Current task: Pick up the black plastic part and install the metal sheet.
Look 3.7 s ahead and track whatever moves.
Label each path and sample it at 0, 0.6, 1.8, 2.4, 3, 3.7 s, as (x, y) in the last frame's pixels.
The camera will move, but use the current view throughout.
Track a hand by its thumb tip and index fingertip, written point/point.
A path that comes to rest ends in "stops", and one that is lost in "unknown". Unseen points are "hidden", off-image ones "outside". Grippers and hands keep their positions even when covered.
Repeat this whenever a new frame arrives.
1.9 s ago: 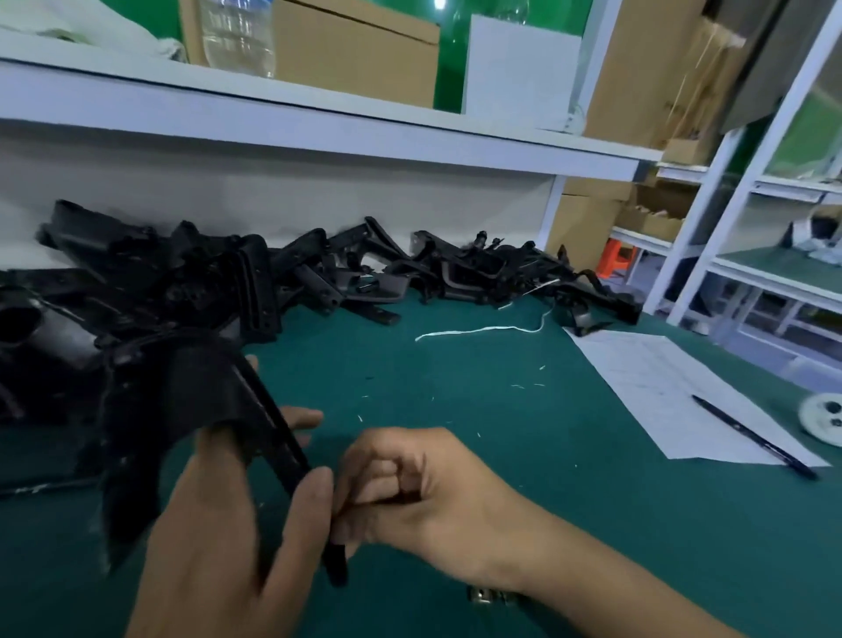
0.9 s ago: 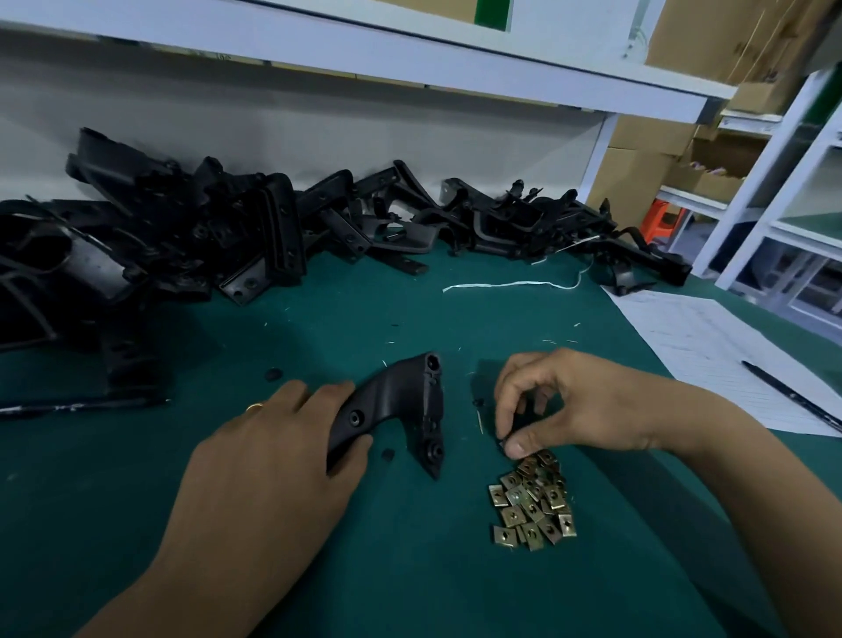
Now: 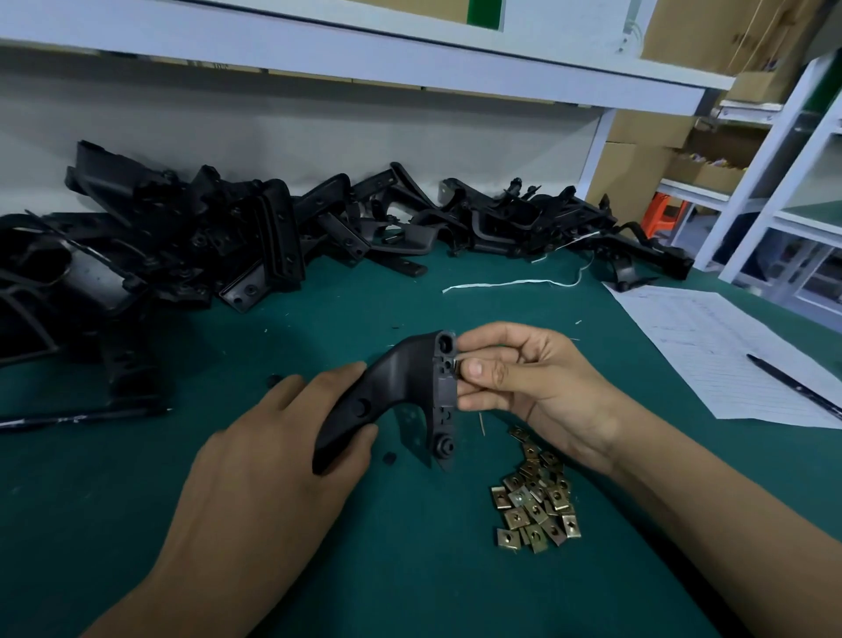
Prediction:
black plastic handle part: (392, 378) (390, 391) (381, 388) (375, 385) stops
small brass metal clip: (457, 367) (448, 382) (430, 376) (427, 368) (425, 360) (424, 357)
small brass metal clip: hidden hidden (519, 435) (471, 414) (436, 413) (428, 414)
left hand: (374, 438)/(364, 374) (365, 436)/(363, 376) (362, 422)/(358, 355) (355, 416)/(350, 354) (353, 411)/(349, 342) (351, 416)/(355, 348)
right hand: (465, 369)/(449, 347) (462, 385)/(466, 360) (523, 415)/(524, 412) (488, 424)/(486, 416) (448, 418)/(448, 407) (442, 417)/(438, 407)

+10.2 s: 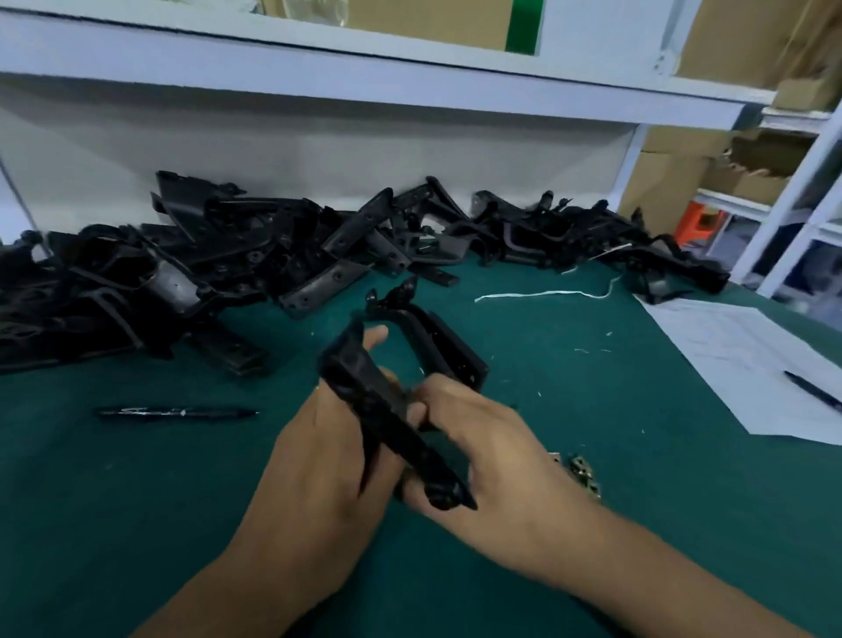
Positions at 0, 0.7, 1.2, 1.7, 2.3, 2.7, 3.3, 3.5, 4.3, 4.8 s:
black plastic handle part: (388, 421) (417, 372) (416, 394) (445, 393) (437, 386) (440, 391) (434, 394) (443, 393) (451, 407) (419, 384)
small brass metal clip: hidden (561, 462) (534, 446) (511, 369) (502, 370) (500, 378) (482, 379) (493, 371) (503, 387) (465, 357)
left hand: (415, 410)/(401, 357) (403, 417)/(390, 332) (406, 429)/(390, 375) (425, 427)/(416, 362) (424, 424)/(416, 354) (426, 433)/(420, 359) (419, 430)/(414, 364) (441, 434)/(429, 362) (449, 445)/(445, 372) (418, 420)/(405, 349)
right hand: (403, 463)/(411, 451) (565, 477)/(554, 455) (538, 455)/(532, 443) (523, 364)/(510, 373) (515, 360)/(495, 377) (511, 369)/(494, 386) (498, 370)/(483, 397) (517, 366)/(498, 368) (519, 400)/(495, 368) (530, 514)/(530, 494)

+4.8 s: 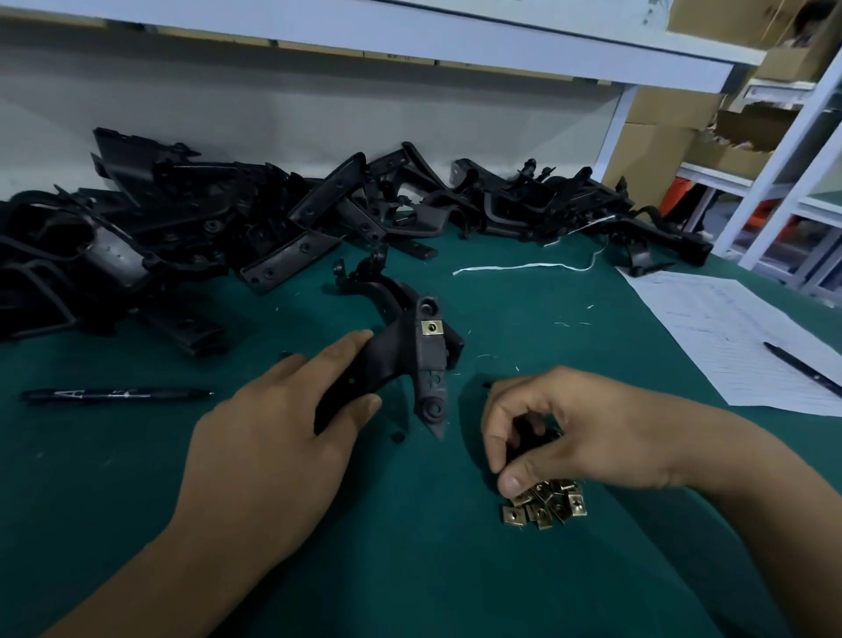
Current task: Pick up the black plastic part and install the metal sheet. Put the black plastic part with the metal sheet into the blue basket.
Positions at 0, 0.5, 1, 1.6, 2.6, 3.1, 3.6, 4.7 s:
black plastic handle part: (382, 358) (383, 358) (375, 354) (370, 352) (395, 374) (416, 382) hidden hidden
small brass metal clip: (432, 328) (434, 329) (425, 319) (421, 313) (449, 343) (474, 361) hidden hidden
small brass metal clip: (507, 481) (464, 366) (452, 356) (444, 366) (431, 402) (466, 427) hidden hidden
left hand: (379, 396)/(367, 320) (380, 397)/(366, 323) (372, 391)/(359, 318) (371, 391)/(359, 315) (387, 422)/(388, 331) (415, 415)/(403, 326) unknown
right hand: (500, 492)/(501, 471) (466, 387)/(462, 362) (465, 349)/(447, 372) (451, 356)/(446, 385) (436, 386)/(463, 419) (476, 372)/(480, 399) unknown

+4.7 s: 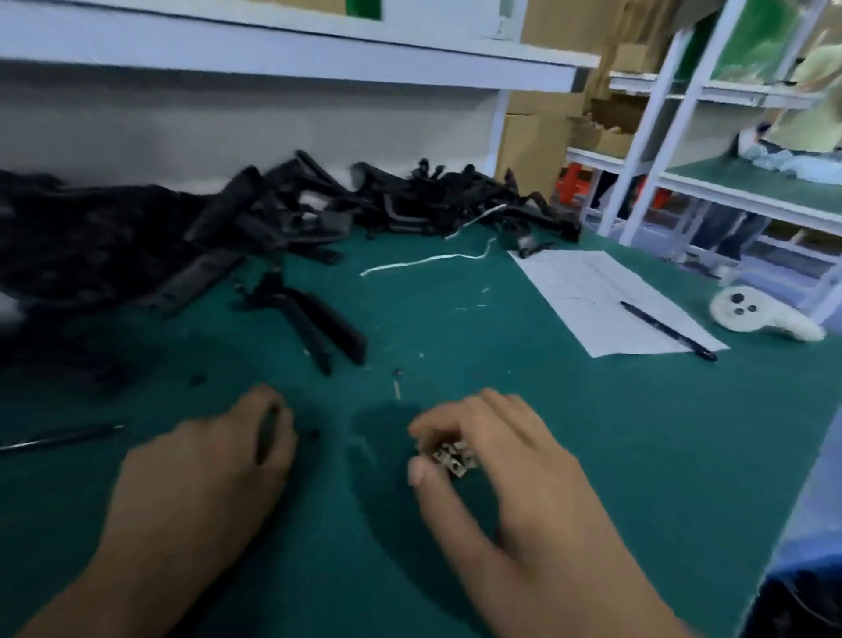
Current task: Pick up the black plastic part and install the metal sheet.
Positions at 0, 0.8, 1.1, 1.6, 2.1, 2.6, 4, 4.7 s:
black plastic handle part: (326, 322) (274, 306) (288, 341) (311, 370) (299, 352) (306, 350) (305, 343) (296, 349)
small brass metal clip: hidden hidden hidden (410, 434) (358, 319) (343, 327) (343, 333) (328, 332)

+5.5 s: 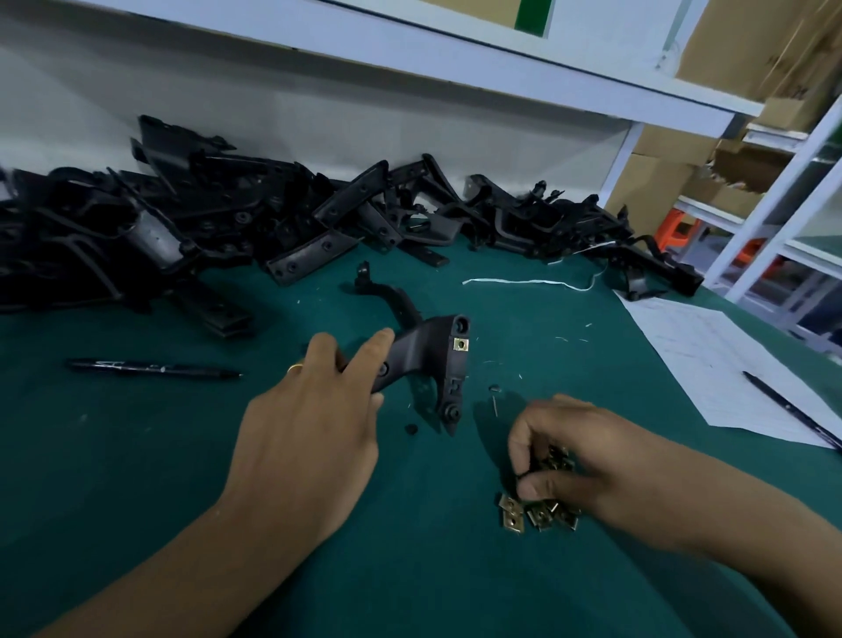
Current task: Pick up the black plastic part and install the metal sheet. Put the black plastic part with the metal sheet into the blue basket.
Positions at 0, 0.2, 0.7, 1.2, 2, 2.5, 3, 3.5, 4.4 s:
black plastic handle part: (412, 350) (411, 352) (398, 342) (398, 341) (415, 349) (428, 353) hidden hidden hidden
small brass metal clip: (460, 345) (461, 345) (450, 328) (446, 324) (463, 333) (479, 337) hidden hidden hidden
small brass metal clip: (522, 480) (503, 395) (492, 352) (492, 344) (459, 380) (476, 385) hidden hidden hidden
small brass metal clip: hidden (506, 398) (481, 405) stops
left hand: (378, 396)/(379, 329) (378, 397)/(382, 331) (377, 380)/(373, 314) (377, 382)/(375, 316) (388, 394)/(398, 322) (411, 402)/(420, 327) unknown
right hand: (517, 488)/(525, 474) (498, 413)/(499, 386) (493, 369)/(486, 348) (499, 340)/(466, 330) (472, 380)/(462, 371) (507, 323)/(478, 367) unknown

